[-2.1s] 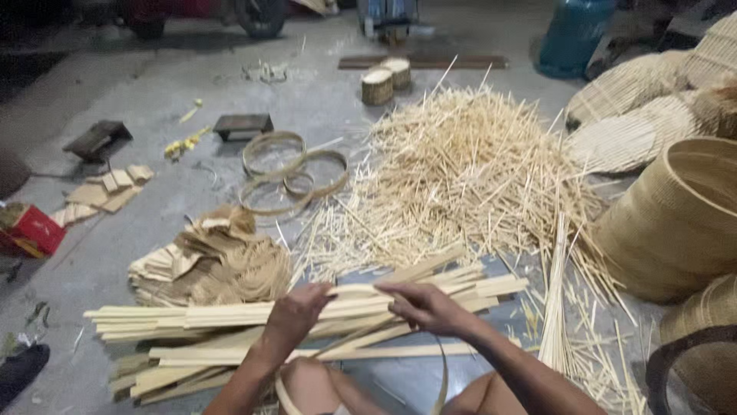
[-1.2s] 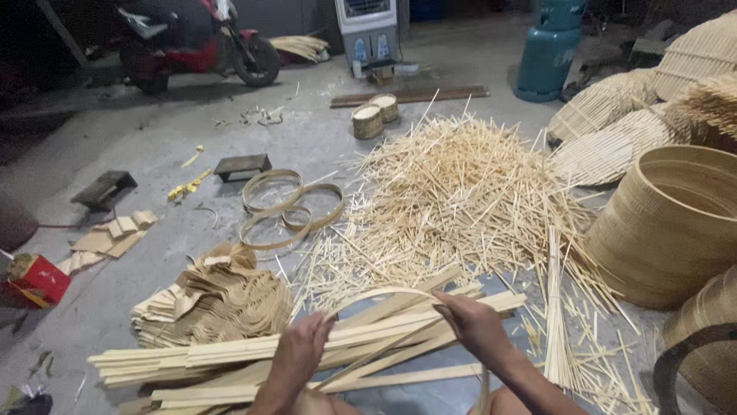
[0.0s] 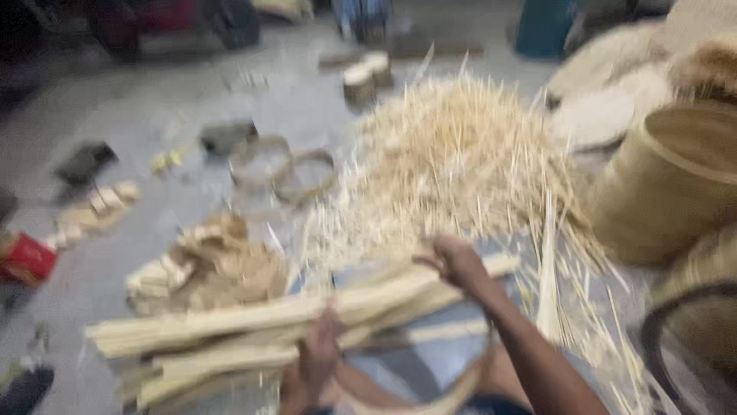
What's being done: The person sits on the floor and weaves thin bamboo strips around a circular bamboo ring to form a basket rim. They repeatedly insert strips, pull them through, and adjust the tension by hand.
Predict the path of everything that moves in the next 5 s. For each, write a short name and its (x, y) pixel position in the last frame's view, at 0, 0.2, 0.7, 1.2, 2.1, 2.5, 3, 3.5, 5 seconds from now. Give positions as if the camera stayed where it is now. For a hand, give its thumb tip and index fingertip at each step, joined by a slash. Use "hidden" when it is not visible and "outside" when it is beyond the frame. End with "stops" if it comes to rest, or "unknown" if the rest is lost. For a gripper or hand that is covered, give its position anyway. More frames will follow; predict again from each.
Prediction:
bamboo ring: (405, 340) (361, 260) (375, 277) (361, 245) (397, 267) (414, 301) (418, 306) (407, 294) (408, 289)
left hand: (327, 313)/(328, 313) (301, 293)/(305, 288) (325, 328)/(317, 302) (349, 329)/(341, 320) (351, 367)/(376, 371) (326, 339)/(321, 317) (328, 333)/(325, 311) (331, 325)/(329, 300) (304, 330)/(317, 352)
right hand: (418, 260)/(429, 246) (448, 252)/(448, 233) (449, 288)/(446, 271) (433, 288)/(441, 276) (451, 296)/(441, 294) (460, 289)/(466, 272) (465, 302)/(465, 284) (456, 301)/(452, 281) (478, 306)/(459, 296)

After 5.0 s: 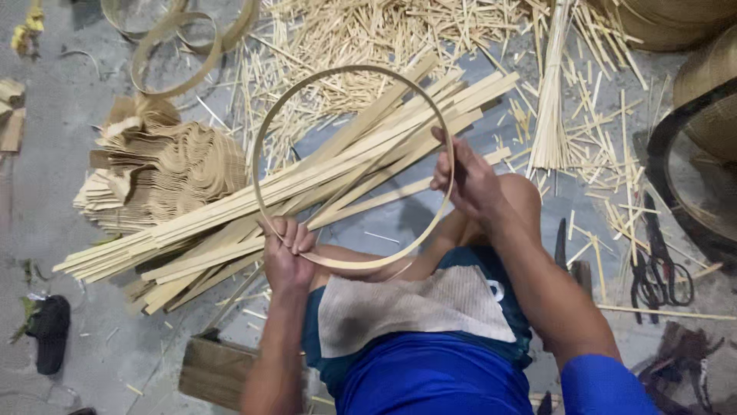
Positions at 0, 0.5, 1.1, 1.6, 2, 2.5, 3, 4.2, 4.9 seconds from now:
bamboo ring: (352, 167) (345, 151) (351, 168) outside stops
flat bendable bamboo strip: hidden hidden hidden hidden hidden (361, 190) (361, 207) (118, 36) (280, 192)
left hand: (260, 218)/(282, 237) (279, 240)/(304, 259) (300, 226)/(290, 202) (297, 139)/(289, 139) (333, 198)/(319, 180) (309, 184)/(321, 182) (342, 228)/(340, 219) (167, 122)/(169, 105) (233, 286)/(242, 282)
right hand: (460, 145)/(437, 135) (456, 172)/(435, 159) (445, 179)/(444, 148) (458, 139)/(449, 126) (453, 134)/(437, 135) (455, 137)/(446, 136) (479, 132)/(476, 141) (484, 93)/(460, 91) unknown

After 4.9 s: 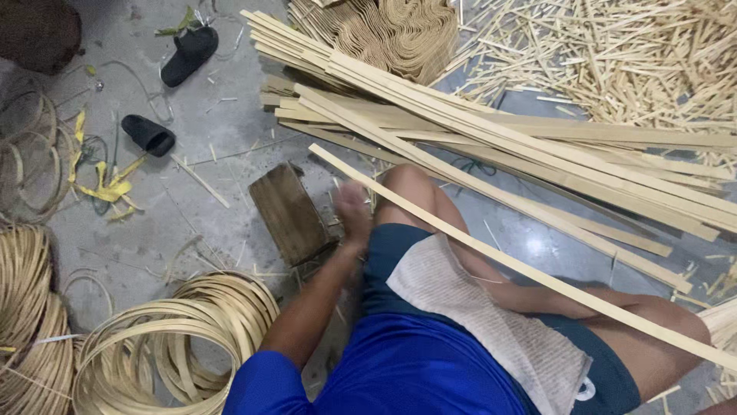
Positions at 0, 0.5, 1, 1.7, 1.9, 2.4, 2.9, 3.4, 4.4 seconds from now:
flat bendable bamboo strip: (504, 167) (478, 276) (515, 337) (515, 317) (516, 312) (511, 312) (512, 310) (498, 278) (496, 331)
left hand: (356, 178)/(362, 181) (311, 80)/(327, 75) (535, 285)/(544, 276) (550, 292)/(552, 281) (555, 289)/(557, 278) (552, 295)/(552, 284) (554, 288)/(551, 279) (521, 264)/(530, 264) (477, 270)/(491, 263)

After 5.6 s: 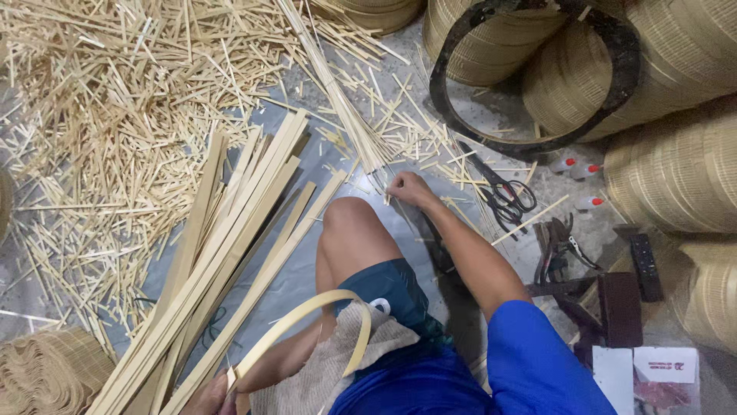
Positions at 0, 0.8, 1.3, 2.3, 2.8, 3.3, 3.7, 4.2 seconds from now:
flat bendable bamboo strip: (299, 355) (295, 365) (276, 368) (268, 391) (275, 376) (273, 382) (281, 379) (271, 362)
thin bamboo binding strip: (359, 144) (403, 202) (373, 233) (267, 341) (309, 412) (281, 409) (259, 408) (280, 395)
left hand: (234, 386)/(228, 369) (229, 386)/(223, 375) (265, 375)/(254, 347) (274, 393)/(268, 364) (268, 386)/(260, 359) (257, 374)/(261, 354) (262, 374)/(254, 359) (247, 349)/(250, 334)
right hand: (380, 188)/(389, 187) (405, 233)/(406, 232) (363, 301)/(357, 299) (283, 322)/(295, 320) (305, 388)/(286, 390) (250, 353)/(251, 334) (236, 360)/(240, 349) (277, 375)/(251, 380)

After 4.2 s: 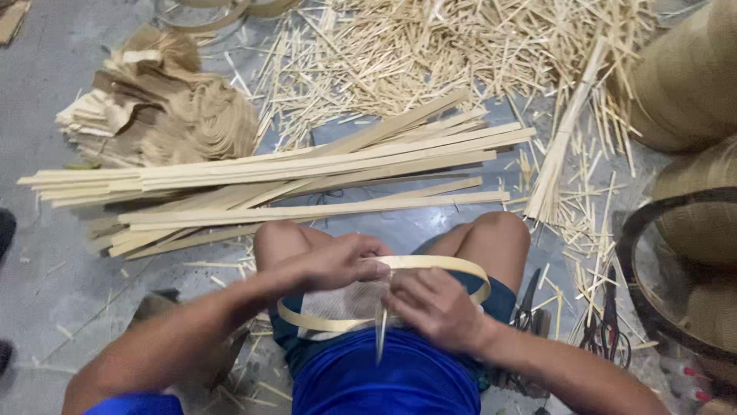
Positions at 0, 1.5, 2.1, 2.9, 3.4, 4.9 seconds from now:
flat bendable bamboo strip: (383, 293) (387, 298) (383, 290) (374, 236) (326, 199) (344, 216)
thin bamboo binding strip: (381, 323) (362, 348) (368, 330) (346, 239) (320, 229) hidden
left hand: (382, 269)/(384, 260) (374, 280)/(372, 262) (367, 267)/(370, 254) (313, 179)/(321, 178) (307, 225)/(308, 215) (316, 242)/(313, 247)
right hand: (402, 310)/(388, 295) (381, 279)/(372, 270) (384, 308)/(366, 289) (351, 245)/(335, 230) (333, 242)/(331, 224) (329, 239)/(323, 232)

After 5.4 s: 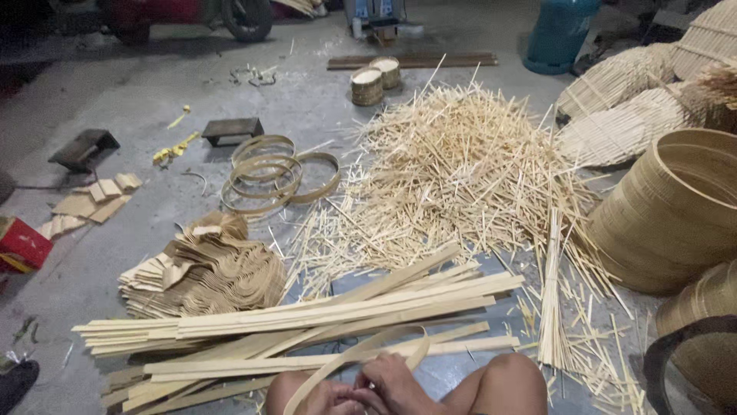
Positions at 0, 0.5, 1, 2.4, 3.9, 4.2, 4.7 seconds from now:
flat bendable bamboo strip: (357, 371) (370, 339) (388, 348) (377, 318) (398, 308) (403, 333) (279, 176)
left hand: (358, 401)/(369, 397) (348, 346)/(347, 335) (368, 344)/(377, 352) (305, 319)/(309, 305) (338, 373)/(327, 347) (336, 343)/(324, 318) (361, 334)/(357, 333)
right hand: (361, 389)/(368, 381) (396, 349)/(393, 343) (404, 381)/(397, 369) (453, 322)/(463, 303) (463, 309)/(467, 296) (495, 312)/(495, 299) (499, 314)/(489, 309)

